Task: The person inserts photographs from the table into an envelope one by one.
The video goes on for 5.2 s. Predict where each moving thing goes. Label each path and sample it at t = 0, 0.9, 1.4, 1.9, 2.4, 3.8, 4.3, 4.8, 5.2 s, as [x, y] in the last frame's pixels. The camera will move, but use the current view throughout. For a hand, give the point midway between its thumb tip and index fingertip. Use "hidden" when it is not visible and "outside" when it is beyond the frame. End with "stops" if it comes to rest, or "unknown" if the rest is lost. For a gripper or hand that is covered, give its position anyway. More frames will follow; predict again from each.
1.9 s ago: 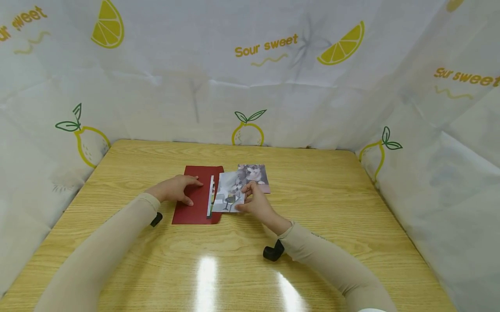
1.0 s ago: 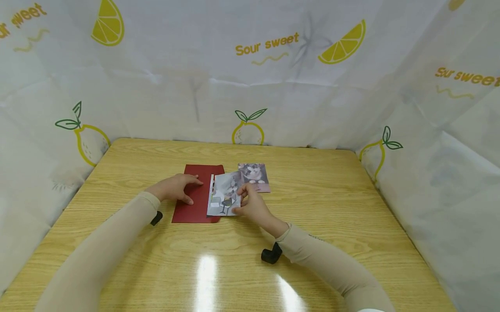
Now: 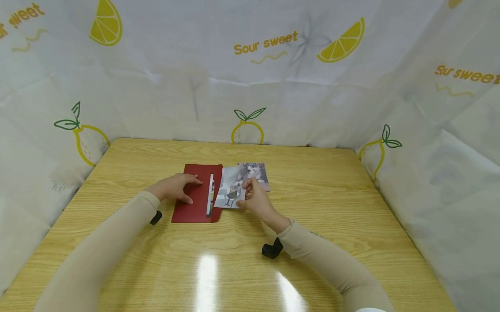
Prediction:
photo of a cat and chair: [232, 187] [230, 185] [227, 187] [225, 191] [223, 193] [218, 192] [217, 191] stops
right hand: [246, 197] [244, 195] [240, 197] [239, 198] [237, 199] [227, 193] [224, 192] [222, 192] [220, 193]

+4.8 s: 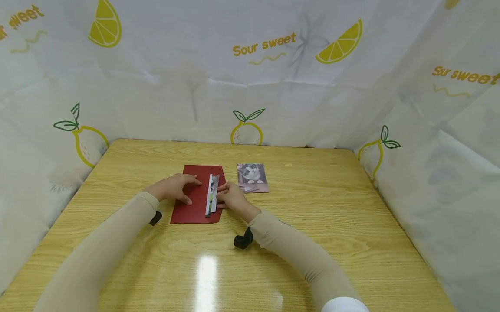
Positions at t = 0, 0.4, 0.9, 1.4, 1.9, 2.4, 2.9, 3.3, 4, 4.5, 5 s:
pinkish cat photo: [252, 178] [252, 178] [252, 178] [252, 178] [252, 178] [252, 178] [252, 178] [252, 178] [249, 178] [255, 176] [262, 171]
right hand: [221, 193] [219, 194] [217, 195] [217, 196] [229, 184] [270, 170] [277, 176] [271, 181] [267, 185] [274, 178] [279, 174]

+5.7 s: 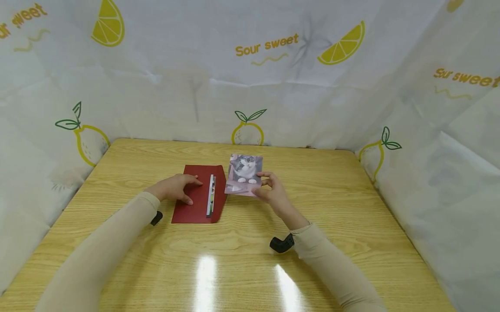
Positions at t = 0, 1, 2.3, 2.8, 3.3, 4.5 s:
pinkish cat photo: [244, 175] [230, 188] [223, 194] [223, 194] [221, 194] [217, 193]
right hand: [260, 183] [243, 195] [233, 198] [238, 193] [233, 191] [225, 191]

